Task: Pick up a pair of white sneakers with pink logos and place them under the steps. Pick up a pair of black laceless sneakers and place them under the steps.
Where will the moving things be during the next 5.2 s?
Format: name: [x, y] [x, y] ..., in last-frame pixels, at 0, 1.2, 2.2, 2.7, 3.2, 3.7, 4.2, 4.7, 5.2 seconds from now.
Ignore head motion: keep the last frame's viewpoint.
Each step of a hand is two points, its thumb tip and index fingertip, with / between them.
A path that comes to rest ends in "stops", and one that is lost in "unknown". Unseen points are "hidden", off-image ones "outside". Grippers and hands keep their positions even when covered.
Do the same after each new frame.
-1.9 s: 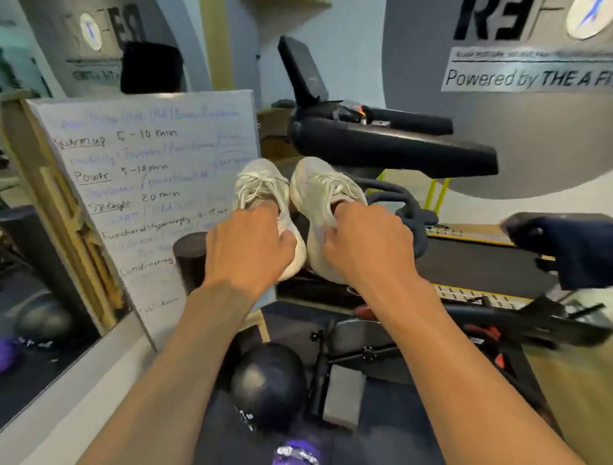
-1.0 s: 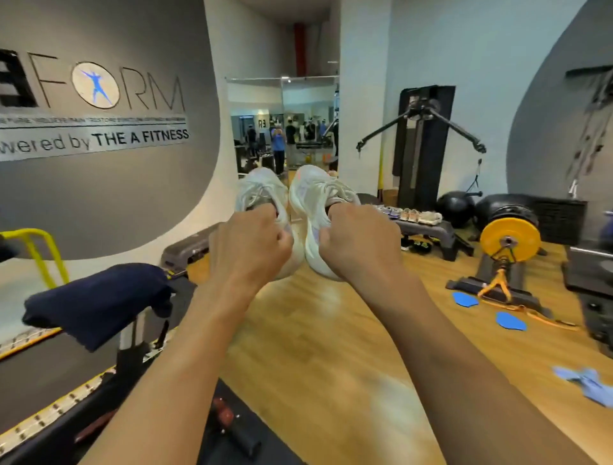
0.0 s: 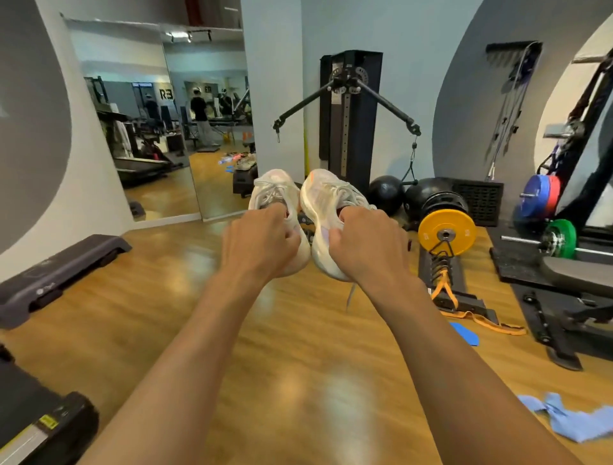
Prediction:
white sneaker with pink insole: [278, 213] [326, 147] [348, 154] [315, 165] [293, 179] [293, 221] [291, 240] stops
white sneaker with pink insole: [331, 219] [340, 140] [354, 144] [322, 150] [298, 163] [296, 208] [294, 230] stops
left hand: [291, 224]/[277, 231] [331, 149]/[326, 149] [349, 155]/[347, 154] [316, 167]/[315, 165] [294, 183]/[293, 182] [293, 224]/[293, 224] [291, 244]/[291, 244] stops
right hand: [334, 223]/[340, 225] [343, 147]/[345, 150] [358, 154]/[360, 155] [323, 167]/[325, 168] [300, 182]/[301, 183] [299, 224]/[300, 224] [296, 244]/[296, 244] [293, 247]/[293, 247] [292, 242]/[293, 244]

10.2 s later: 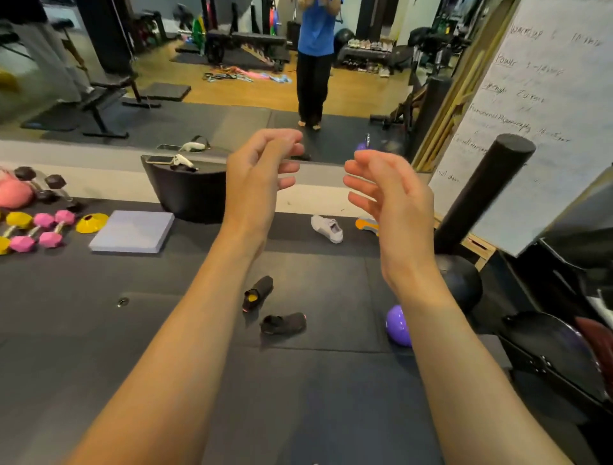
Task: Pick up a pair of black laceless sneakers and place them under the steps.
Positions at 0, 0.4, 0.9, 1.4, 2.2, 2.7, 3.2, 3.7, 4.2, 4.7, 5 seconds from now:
black laceless sneaker: [257, 293] [257, 293] [257, 293] [257, 293] [259, 290] [266, 261] [332, 80] outside hidden hidden hidden
black laceless sneaker: [284, 324] [284, 324] [284, 324] [284, 324] [285, 321] [275, 276] [352, 95] outside hidden hidden hidden
left hand: [292, 136]/[305, 137] [275, 144]/[281, 147] [252, 210]/[254, 215] [254, 279]/[254, 282] [254, 298]/[252, 296] [260, 260]/[260, 261] [318, 74]/[316, 79] outside unknown
right hand: [373, 160]/[355, 153] [312, 153]/[305, 153] [272, 218]/[268, 217] [260, 291]/[258, 290] [264, 319]/[266, 315] [272, 272]/[271, 268] [329, 83]/[331, 83] outside unknown

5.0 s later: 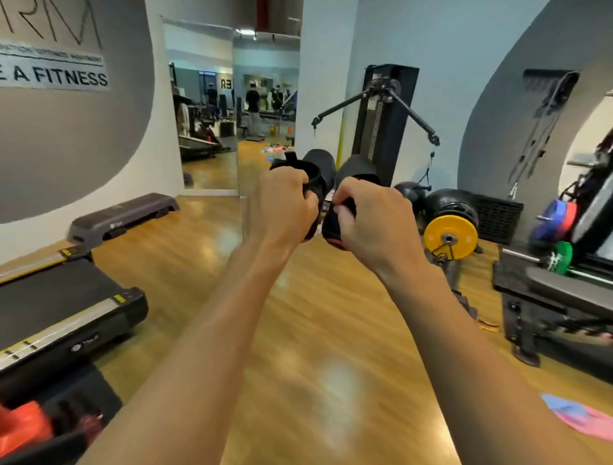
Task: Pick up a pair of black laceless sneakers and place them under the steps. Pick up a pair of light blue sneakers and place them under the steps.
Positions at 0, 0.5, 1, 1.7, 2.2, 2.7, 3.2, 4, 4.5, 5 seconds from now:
black laceless sneaker: [308, 180] [315, 177] [324, 160] [335, 147] [335, 149] [334, 158] [331, 182] [325, 224] [324, 231] [326, 226]
black laceless sneaker: [349, 194] [337, 182] [339, 164] [345, 149] [343, 149] [341, 158] [338, 183] [331, 225] [330, 232] [330, 225]
left hand: [302, 189]/[296, 199] [313, 177]/[310, 185] [323, 160]/[321, 164] [334, 144]/[333, 147] [335, 148]/[334, 149] [335, 157]/[333, 158] [331, 183]/[330, 185] [326, 225]/[324, 227] [322, 233]/[321, 235] [325, 223]/[325, 224]
right hand: [340, 202]/[335, 199] [334, 184]/[331, 183] [337, 163]/[335, 163] [343, 146]/[342, 147] [340, 149]/[339, 149] [339, 157]/[338, 157] [334, 184]/[334, 185] [328, 226]/[327, 226] [326, 234]/[325, 234] [327, 225]/[327, 225]

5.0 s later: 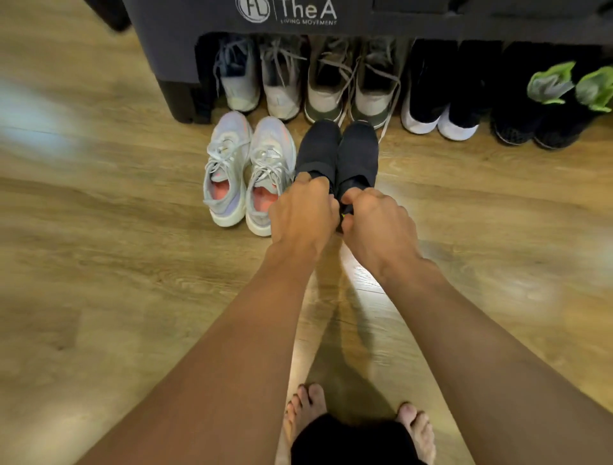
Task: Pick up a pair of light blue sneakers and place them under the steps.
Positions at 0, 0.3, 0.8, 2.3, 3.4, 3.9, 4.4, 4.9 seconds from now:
left hand: [327, 189]/[323, 187] outside/[376, 19] unknown
right hand: [352, 212]/[346, 200] [490, 29]/outside unknown

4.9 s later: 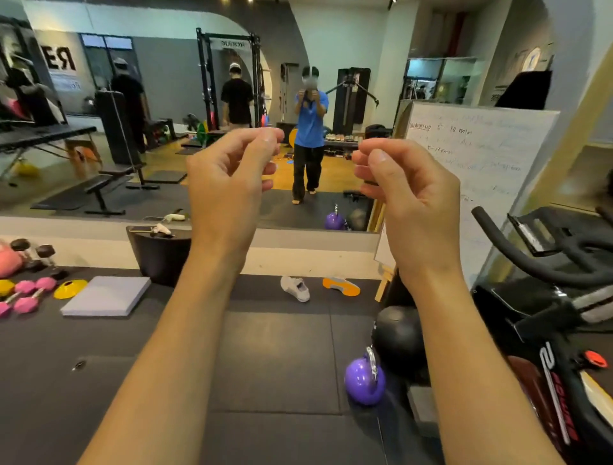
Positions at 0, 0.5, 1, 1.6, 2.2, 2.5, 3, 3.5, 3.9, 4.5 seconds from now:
light blue sneaker with orange sole: [295, 289] [295, 289] [295, 289] [295, 289] [295, 289] [295, 289] [295, 285] [295, 289] [297, 282] [284, 231]
light blue sneaker with orange sole: [341, 286] [341, 286] [341, 286] [341, 286] [341, 286] [341, 286] [344, 284] [344, 286] [334, 290] [305, 242]
left hand: [269, 131]/[288, 130] [295, 138]/[301, 138] [306, 137]/[309, 139] [310, 199]/[312, 200] [313, 251]/[313, 255] [313, 266]/[314, 269] [312, 282]/[307, 282] [310, 292]/[304, 291] [306, 282]/[302, 282] [291, 230]/[289, 227]
right hand: [376, 152]/[359, 143] [323, 143]/[318, 140] [325, 139]/[322, 138] [319, 200]/[316, 199] [320, 251]/[318, 251] [322, 265]/[320, 266] [325, 273]/[329, 273] [324, 280]/[327, 280] [322, 286]/[325, 286] [298, 232]/[302, 233]

